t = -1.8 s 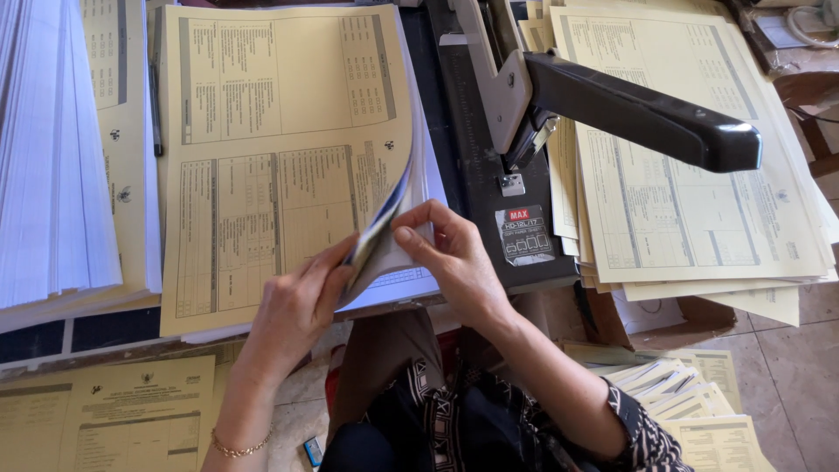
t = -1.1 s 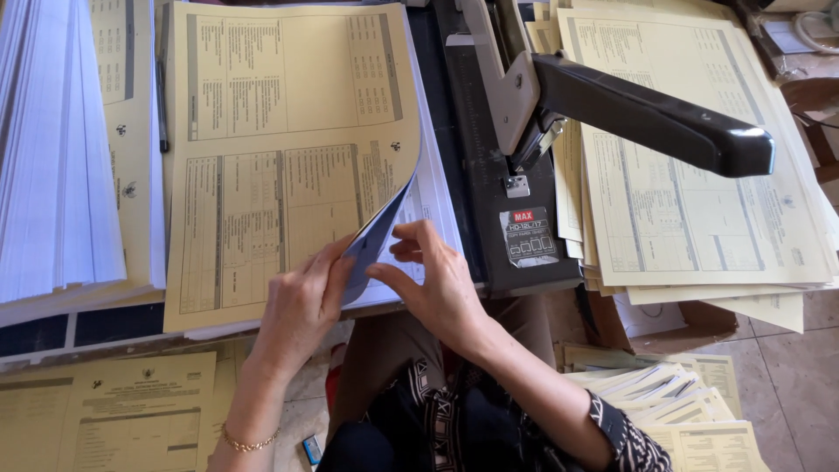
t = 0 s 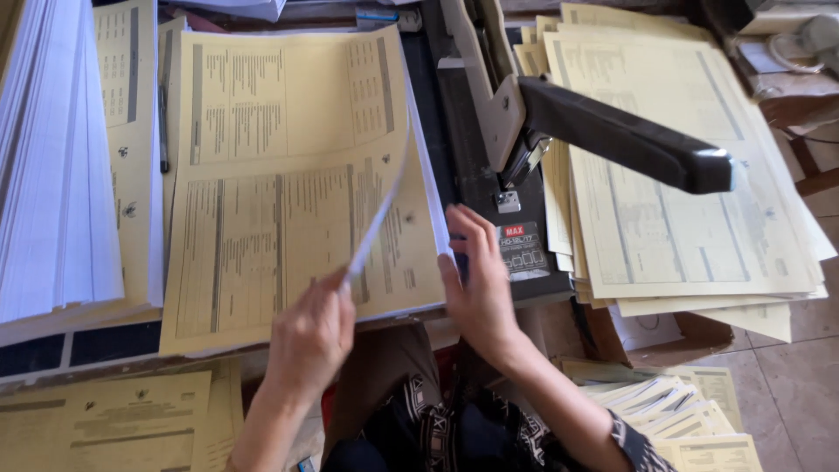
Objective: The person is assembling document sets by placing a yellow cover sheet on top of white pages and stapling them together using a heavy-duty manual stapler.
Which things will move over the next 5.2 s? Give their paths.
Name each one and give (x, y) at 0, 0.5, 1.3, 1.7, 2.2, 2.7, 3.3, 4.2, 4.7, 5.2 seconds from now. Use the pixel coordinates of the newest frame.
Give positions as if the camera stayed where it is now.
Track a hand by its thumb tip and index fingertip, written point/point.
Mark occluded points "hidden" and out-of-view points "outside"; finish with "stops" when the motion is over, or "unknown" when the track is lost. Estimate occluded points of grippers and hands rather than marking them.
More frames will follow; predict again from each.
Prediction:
yellow-covered document set: (286, 181) (364, 268) (240, 164) (225, 185) (283, 192) (278, 200) (321, 220) (382, 269) (471, 201) (449, 201)
fanned pile of yellow booklets: (669, 184) (669, 184) (669, 184) (669, 184) (711, 163) (701, 172) (712, 174) stops
left hand: (344, 290)/(349, 275) (225, 354)/(199, 342) (104, 296)/(73, 279) (137, 253)/(136, 260) (213, 252)/(167, 294) (207, 275)/(203, 276) (251, 291)/(251, 265) (308, 290)/(247, 286) (403, 219)/(414, 178) (383, 227)/(389, 181)
right hand: (447, 256)/(450, 212) (485, 264)/(463, 244) (446, 198)/(438, 154) (520, 247)/(525, 242) (600, 288)/(601, 236) (603, 281)/(585, 241) (597, 316)/(604, 283) (516, 284)/(505, 274) (575, 212)/(577, 182) (553, 206)/(555, 186)

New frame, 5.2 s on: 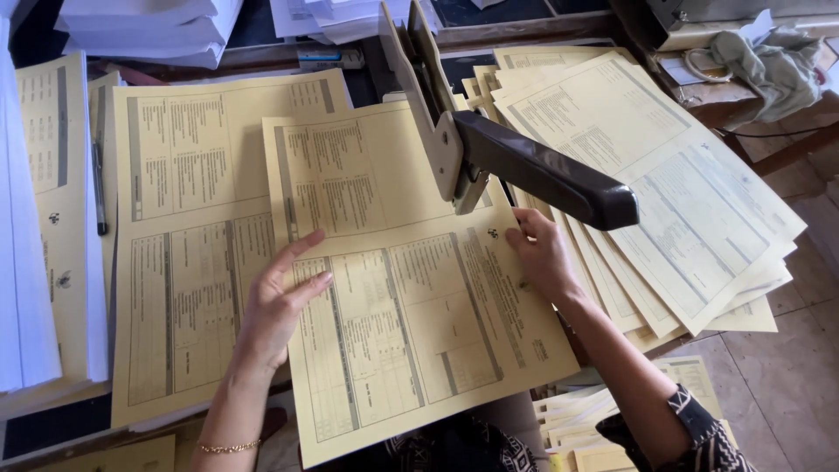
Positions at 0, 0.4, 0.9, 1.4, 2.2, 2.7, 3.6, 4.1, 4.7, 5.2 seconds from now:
yellow-covered document set: (400, 239) (408, 234) (403, 237) (402, 242) (404, 251) (409, 248) (502, 223) (497, 220) (494, 219) (502, 227)
heavy-duty stapler with black lever: (485, 149) (485, 149) (485, 149) (485, 149) (485, 174) (487, 148) (487, 148) (482, 158) (480, 164) (494, 163)
left hand: (331, 275)/(333, 228) (327, 256)/(266, 219) (342, 271)/(333, 215) (337, 277)/(340, 246) (333, 282)/(283, 217) (325, 272)/(271, 218) (412, 256)/(385, 205) (411, 250)/(388, 202) (408, 254)/(380, 202) (414, 260)/(383, 219)
right hand: (504, 232)/(504, 212) (494, 230)/(510, 210) (512, 230)/(513, 216) (543, 134)/(526, 119) (514, 224)/(513, 148) (535, 291)/(539, 241) (634, 206)/(607, 181) (507, 208)/(493, 137) (488, 255)/(486, 168) (545, 401)/(542, 462)

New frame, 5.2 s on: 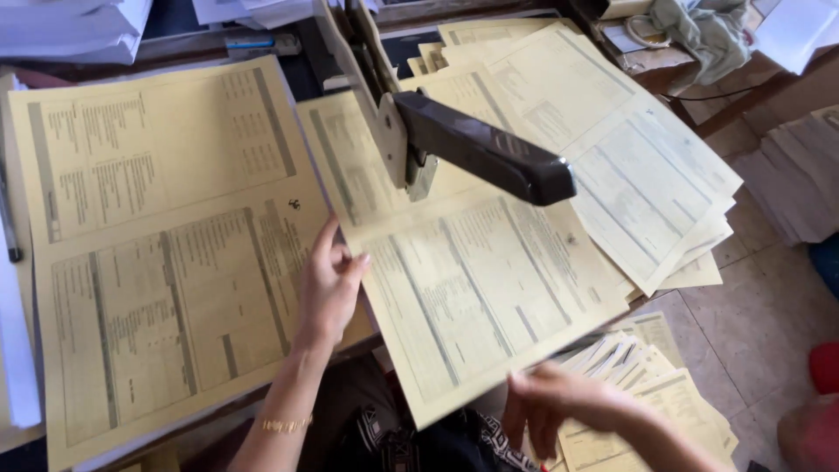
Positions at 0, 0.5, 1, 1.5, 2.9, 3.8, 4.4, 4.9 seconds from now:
yellow-covered document set: (452, 210) (593, 227) (600, 162) stops
yellow-covered document set: (177, 223) (177, 223) (177, 223) (169, 233) (218, 288) outside (29, 259) (20, 277)
left hand: (367, 252)/(331, 212) (435, 314)/(426, 271) (384, 330)/(352, 256) (348, 347)/(347, 268) (245, 420)/(199, 357) outside outside unknown
right hand: (510, 379)/(512, 438) (689, 327)/(686, 309) (677, 255)/(679, 281) (389, 326)/(374, 327) (326, 257)/(314, 241) (262, 172)/(227, 54) (248, 132)/(235, 74) (251, 140)/(236, 66)

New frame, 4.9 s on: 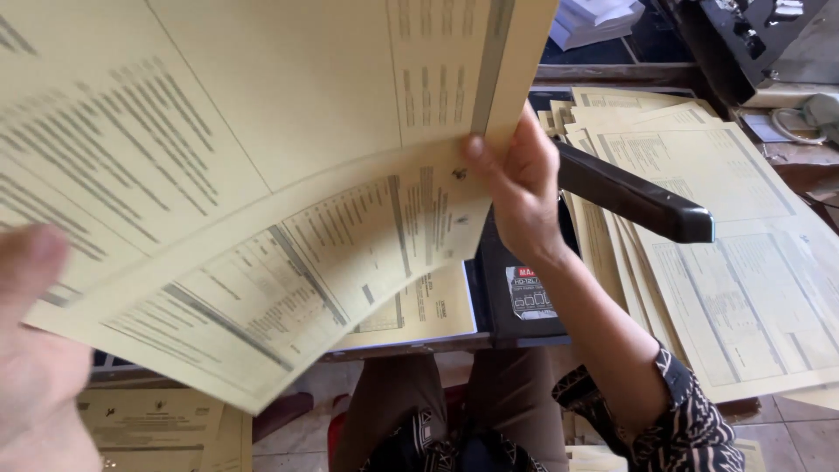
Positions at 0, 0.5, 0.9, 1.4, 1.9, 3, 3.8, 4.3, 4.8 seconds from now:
yellow-covered document set: (275, 203) (284, 184) (424, 277) (465, 243) (461, 247) (467, 245) (462, 246) (551, 245) (560, 245)
heavy-duty stapler with black lever: (587, 177) (587, 177) (587, 177) (587, 177) (587, 177) (549, 185) (561, 170) stops
left hand: (40, 231)/(54, 138) (220, 268)/(217, 265) (359, 312)/(315, 333) (401, 263)/(368, 200) (393, 272)/(390, 224) (400, 267)/(404, 231) (392, 260)/(357, 203) (455, 265)/(438, 213) (465, 258)/(456, 212)
right hand: (469, 142)/(470, 93) (463, 232)/(456, 215) (550, 345)/(552, 297) (580, 310)/(586, 275) (567, 302)/(576, 273) (553, 267)/(571, 184) (563, 314)/(582, 276) (701, 327)/(692, 292) (710, 325)/(692, 299)

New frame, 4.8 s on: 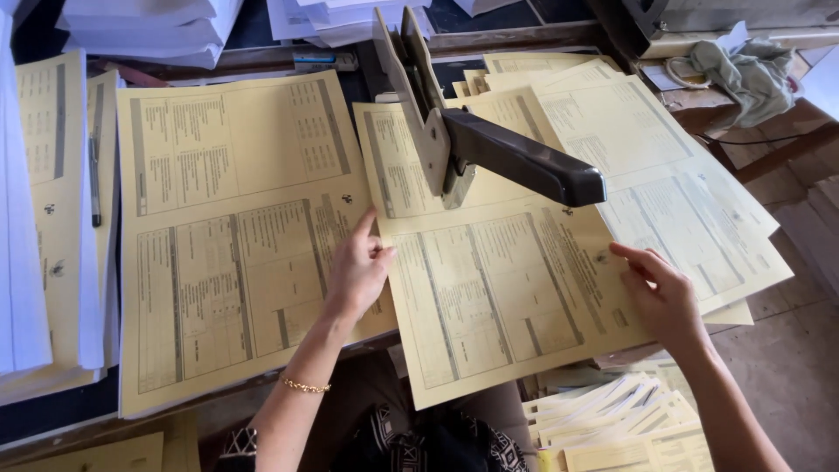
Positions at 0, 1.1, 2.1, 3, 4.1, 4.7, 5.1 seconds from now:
yellow-covered document set: (485, 219) (481, 217) (471, 215) (627, 202) (608, 205) stops
heavy-duty stapler with black lever: (475, 144) (468, 148) (451, 154) stops
left hand: (392, 247)/(375, 201) (398, 242)/(376, 197) (394, 242)/(371, 201) (384, 338)/(373, 277) (375, 328)/(358, 284) (375, 329)/(356, 283) (363, 317)/(361, 306)
right hand: (630, 273)/(612, 251) (494, 174)/(481, 141) (523, 259)/(511, 317) (713, 311)/(710, 324) (404, 298)/(393, 308) (400, 303)/(395, 293) (382, 257)/(374, 272)

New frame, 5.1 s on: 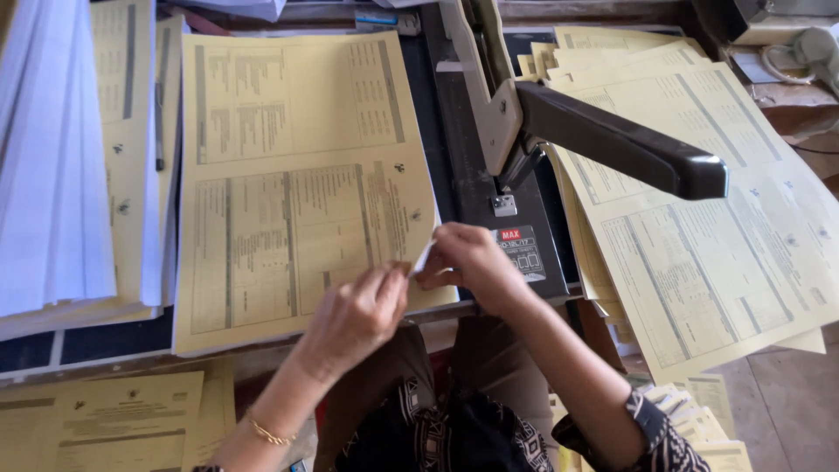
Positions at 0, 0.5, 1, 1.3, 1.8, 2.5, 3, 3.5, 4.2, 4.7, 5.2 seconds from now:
yellow-covered document set: (695, 199) (695, 199) (695, 199) (695, 199) (695, 199) (695, 199) (724, 194) (698, 197) stops
yellow-covered document set: (304, 173) (351, 260) (233, 89) (252, 138) (257, 157) (440, 209) (445, 209) (450, 206) (452, 216) (456, 207) (543, 202)
heavy-duty stapler with black lever: (548, 125) (548, 125) (548, 125) (548, 125) (548, 125) (548, 125) (548, 125) (548, 125) (525, 152) (544, 121) (544, 121)
fanned pile of yellow booklets: (587, 243) (587, 243) (587, 243) (587, 243) (587, 243) (587, 243) (623, 234) (619, 258) stops
left hand: (406, 290)/(405, 278) (206, 343)/(202, 318) (2, 234)/outside (13, 201)/outside (106, 197)/(28, 122) (369, 213)/(348, 172) (361, 212)/(332, 177) (381, 206)/(345, 175) (374, 212)/(343, 179) (378, 215)/(347, 173) (449, 197)/(424, 152)
right hand: (432, 231)/(421, 245) (470, 279)/(457, 260) (455, 154)/(456, 80) (445, 128)/(459, 57) (459, 187)/(459, 186) (554, 240)/(558, 218) (585, 189)/(598, 197) (649, 75)/(616, 86) (527, 218)/(532, 158) (551, 224)/(559, 194) (667, 234)/(660, 222)

